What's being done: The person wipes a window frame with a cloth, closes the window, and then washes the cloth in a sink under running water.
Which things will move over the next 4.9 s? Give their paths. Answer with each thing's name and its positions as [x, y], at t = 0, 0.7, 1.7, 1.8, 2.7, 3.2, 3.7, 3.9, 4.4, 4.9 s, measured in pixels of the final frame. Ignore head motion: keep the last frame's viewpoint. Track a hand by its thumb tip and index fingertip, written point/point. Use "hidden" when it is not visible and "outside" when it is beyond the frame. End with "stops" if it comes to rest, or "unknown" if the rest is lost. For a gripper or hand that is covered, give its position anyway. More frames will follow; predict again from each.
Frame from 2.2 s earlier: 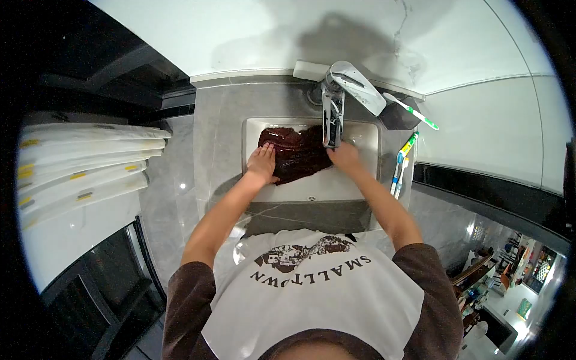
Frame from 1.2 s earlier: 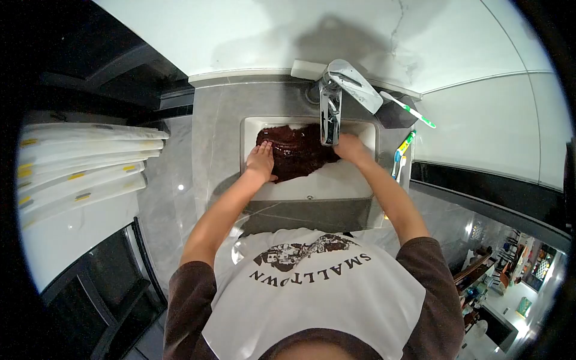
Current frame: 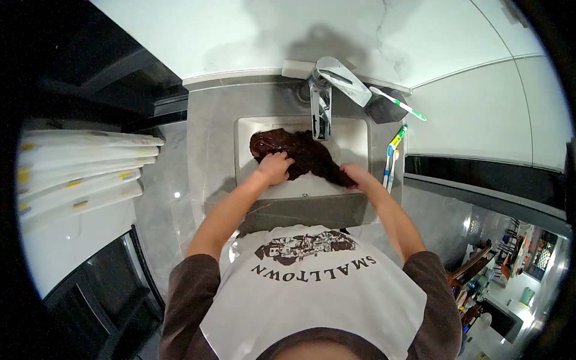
dark brown cloth: [301, 151] [298, 151] [285, 147] [292, 150] [280, 143] [297, 161] [302, 162] [298, 160] [281, 160] [287, 161]
left hand: [284, 174]/[291, 160] [273, 169]/[270, 153] [277, 167]/[265, 141] unknown
right hand: [341, 166]/[340, 170] [333, 141]/[339, 137] [292, 147]/[295, 141] [314, 147]/[315, 141] [273, 148]/[276, 144] [332, 155]/[333, 145] [331, 154]/[334, 154] [335, 136]/[328, 139] [287, 149]/[287, 143] [306, 138]/[310, 131]

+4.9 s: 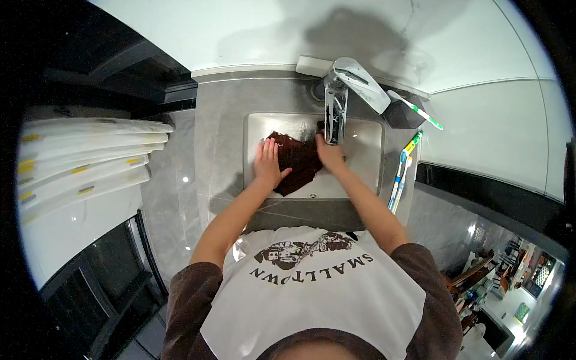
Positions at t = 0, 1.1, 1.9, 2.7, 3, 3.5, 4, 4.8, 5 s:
dark brown cloth: [297, 159] [303, 158] [300, 155] [298, 155] [292, 147] [298, 153] [289, 148] [291, 146] [292, 150]
left hand: [289, 168]/[276, 142] [295, 178]/[288, 153] [292, 175]/[278, 145] [291, 175]/[276, 146] unknown
right hand: [318, 137]/[322, 130] [333, 138]/[325, 139] [331, 144]/[332, 135] [331, 145]/[332, 142] [285, 158]/[285, 155] [322, 150]/[327, 146] [278, 166]/[283, 163] [278, 160]/[282, 157] [299, 152]/[302, 147]

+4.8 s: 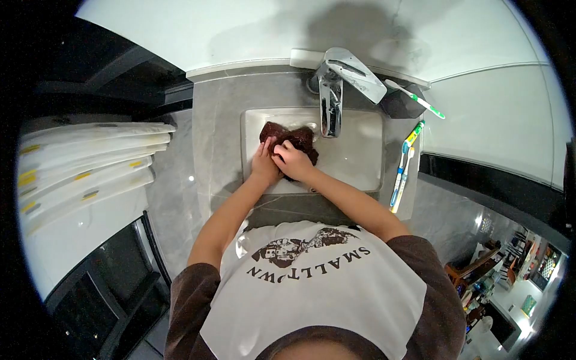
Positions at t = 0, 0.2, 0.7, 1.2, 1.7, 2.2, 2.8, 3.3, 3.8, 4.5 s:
dark brown cloth: [290, 140] [291, 145] [289, 148] [300, 149] [302, 152] [307, 152] [316, 175] [306, 148] [306, 123] [310, 129]
right hand: [277, 156]/[281, 152] [299, 147]/[301, 142] [291, 141]/[295, 142] [319, 137]/[322, 135] [317, 164]/[316, 151] [350, 154]/[348, 148] [429, 167]/[420, 151] [322, 177]/[321, 170] [338, 134]/[334, 127] [339, 137]/[338, 133]

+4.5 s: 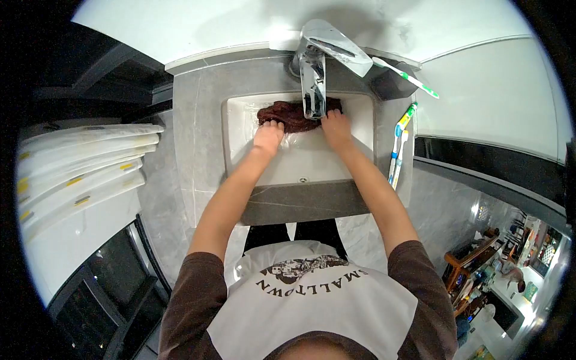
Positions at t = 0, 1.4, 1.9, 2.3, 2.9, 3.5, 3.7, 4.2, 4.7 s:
dark brown cloth: [296, 117] [298, 133] [315, 150] [302, 149] [291, 112] [291, 124] [293, 135] [315, 158] [295, 128]
left hand: [277, 134]/[275, 130] [260, 159]/[263, 153] [203, 97]/[212, 91] [243, 136]/[249, 134] [277, 135]/[283, 125] [272, 153]/[275, 149] [259, 159]/[264, 156] [228, 130]/[232, 124] [277, 143]/[284, 136]
right hand: [327, 124]/[326, 119] [327, 156]/[321, 153] [407, 121]/[394, 114] [355, 135]/[352, 135] [313, 131]/[310, 124] [313, 148]/[310, 146] [329, 158]/[323, 156] [400, 134]/[387, 121] [311, 144]/[310, 132]

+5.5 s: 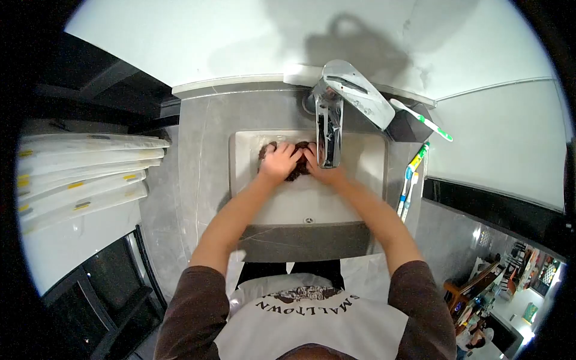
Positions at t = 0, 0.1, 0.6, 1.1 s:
dark brown cloth: [300, 158] [301, 163] [298, 174] [304, 182]
left hand: [294, 162]/[298, 149] [291, 173]/[299, 153] [293, 163]/[293, 154] [291, 185]/[297, 164]
right hand: [308, 163]/[309, 150] [313, 171]/[315, 154] [302, 160]/[303, 149] [317, 176]/[317, 164]

